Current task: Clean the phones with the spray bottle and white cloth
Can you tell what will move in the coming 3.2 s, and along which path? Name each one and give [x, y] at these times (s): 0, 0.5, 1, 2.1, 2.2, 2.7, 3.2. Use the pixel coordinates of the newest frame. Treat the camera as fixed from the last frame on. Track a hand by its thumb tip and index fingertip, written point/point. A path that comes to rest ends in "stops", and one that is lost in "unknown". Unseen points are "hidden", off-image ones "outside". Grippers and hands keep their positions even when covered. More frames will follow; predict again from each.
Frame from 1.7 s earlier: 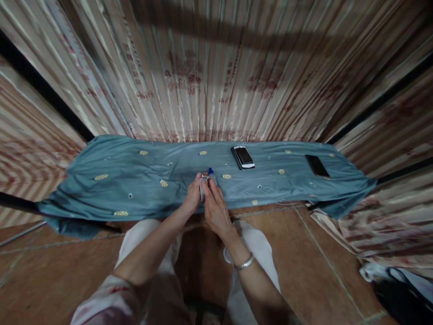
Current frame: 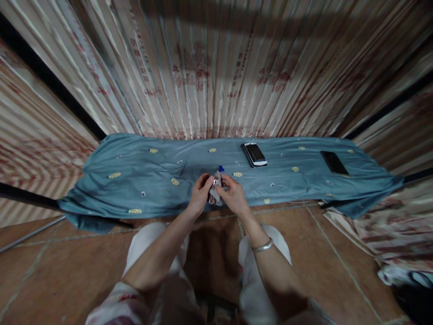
black foldable flip phone: [211, 190] [209, 187] [208, 185] [212, 188] [211, 188] [217, 192] [219, 195]
small white cloth: [216, 187] [219, 188] [220, 193] [226, 194] [226, 194] stops
left hand: [214, 176]/[211, 175] [219, 196]/[211, 177] [219, 201]/[205, 171] [212, 200]/[212, 175] [211, 199]/[210, 173] [216, 203]/[219, 180] [218, 205]/[222, 181]
right hand: [215, 187]/[213, 177] [217, 187]/[213, 179] [219, 184]/[216, 184] [217, 187]/[218, 184] [218, 188]/[217, 184] [222, 185]/[223, 186] [223, 181]/[225, 186]

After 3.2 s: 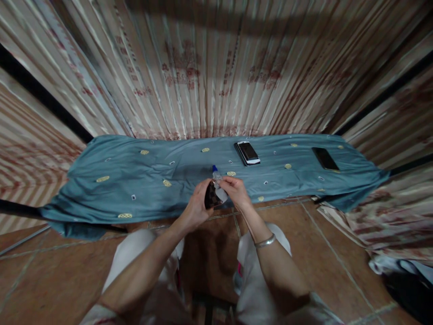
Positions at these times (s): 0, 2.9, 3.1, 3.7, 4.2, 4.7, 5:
black foldable flip phone: [212, 195] [202, 176] [195, 171] [186, 176] [202, 186] [208, 196] [206, 195]
small white cloth: [222, 193] [220, 187] [214, 192] [210, 206] [216, 177] [210, 179] [203, 184]
left hand: [211, 205]/[214, 181] [207, 177]/[190, 160] [196, 169]/[182, 158] [177, 162]/[186, 161] [193, 170]/[210, 173] [202, 175]/[217, 179] [195, 173]/[212, 177]
right hand: [215, 181]/[217, 186] [219, 177]/[216, 175] [211, 182]/[209, 183] [204, 197]/[201, 193] [217, 180]/[213, 170] [216, 184]/[207, 168] [210, 190]/[196, 175]

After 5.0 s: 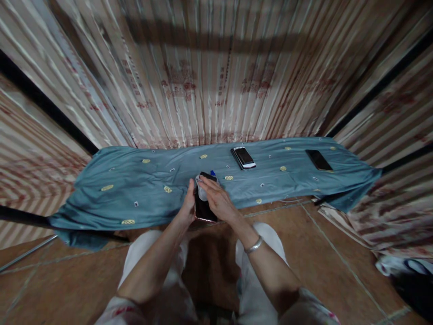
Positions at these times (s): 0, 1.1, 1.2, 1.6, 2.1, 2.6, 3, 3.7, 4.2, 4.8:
black foldable flip phone: [205, 199] [188, 187] [188, 186] [199, 194] [207, 204] [201, 199] [197, 195] [200, 192] [209, 202] [207, 203]
small white cloth: [202, 188] [193, 205] [196, 202] [199, 194] [204, 182] [206, 183] [202, 189] [195, 199] [203, 186] [208, 180]
left hand: [194, 178]/[210, 181] [176, 173]/[193, 171] [176, 173]/[193, 171] [189, 179]/[209, 180] [201, 182]/[211, 181] [195, 182]/[207, 182] [187, 179]/[202, 181] [187, 178]/[209, 180] [199, 180]/[210, 181] [204, 182]/[211, 186]
right hand: [209, 194]/[194, 180] [199, 208]/[184, 203] [202, 204]/[187, 200] [205, 199]/[190, 190] [208, 191]/[200, 175] [207, 190]/[204, 173] [207, 195]/[196, 181] [200, 201]/[186, 192] [207, 188]/[198, 176] [212, 183]/[205, 172]

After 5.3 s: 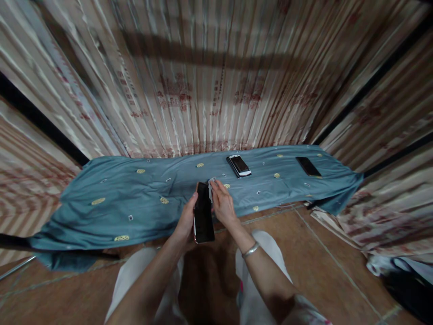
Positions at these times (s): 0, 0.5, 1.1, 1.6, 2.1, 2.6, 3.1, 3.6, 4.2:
black foldable flip phone: [204, 211] [194, 207] [189, 207] [190, 208] [190, 208] [190, 209] [183, 204] [187, 204] [182, 203]
small white cloth: [211, 190] [201, 197] [190, 214] [190, 205] [197, 195] [197, 196] [192, 207] [185, 216] [176, 233]
left hand: [199, 193]/[208, 195] [187, 190]/[199, 190] [182, 192]/[200, 192] unknown
right hand: [214, 191]/[208, 181] [204, 197]/[196, 191] [193, 214]/[182, 207] [194, 207]/[184, 194] [201, 198]/[194, 182] [202, 199]/[194, 185] [197, 209]/[184, 201] [189, 216]/[175, 207] [182, 234]/[166, 221]

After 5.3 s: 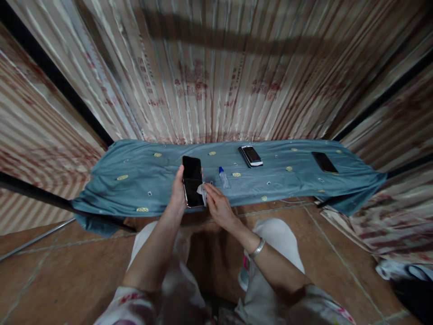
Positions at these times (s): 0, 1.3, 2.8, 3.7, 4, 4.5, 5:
black foldable flip phone: [193, 181] [211, 197] [200, 187] [203, 187] [200, 185] [190, 178] [193, 179]
small white cloth: [202, 191] [209, 183] [206, 191] [199, 200] [196, 210] [199, 202] [208, 196]
left hand: [183, 165]/[198, 165] [204, 174]/[214, 175] [192, 171]/[208, 174] [198, 171]/[209, 178] [192, 168]/[204, 174] [178, 164]/[195, 162] [182, 163]/[198, 162]
right hand: [207, 195]/[199, 184] [213, 187]/[205, 170] [211, 193]/[200, 183] [201, 200]/[190, 186] [199, 208]/[186, 195] [206, 205]/[193, 193] [208, 195]/[202, 186]

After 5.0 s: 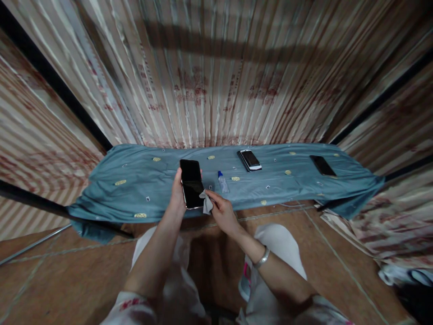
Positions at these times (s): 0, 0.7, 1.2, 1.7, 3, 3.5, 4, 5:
black foldable flip phone: [192, 184] [202, 190] hidden hidden [216, 210] [213, 209] [215, 208] [219, 207]
small white cloth: [206, 201] [218, 193] [220, 191] [223, 187] [223, 185] [216, 192] [211, 201] [214, 205]
left hand: [181, 168]/[196, 166] [193, 173]/[208, 179] unknown
right hand: [207, 200]/[201, 191] [213, 187]/[212, 189] [215, 187]/[217, 189] [218, 182]/[218, 184] [226, 184]/[218, 177] [220, 192]/[209, 186] [215, 201]/[204, 196] [217, 201]/[208, 200]

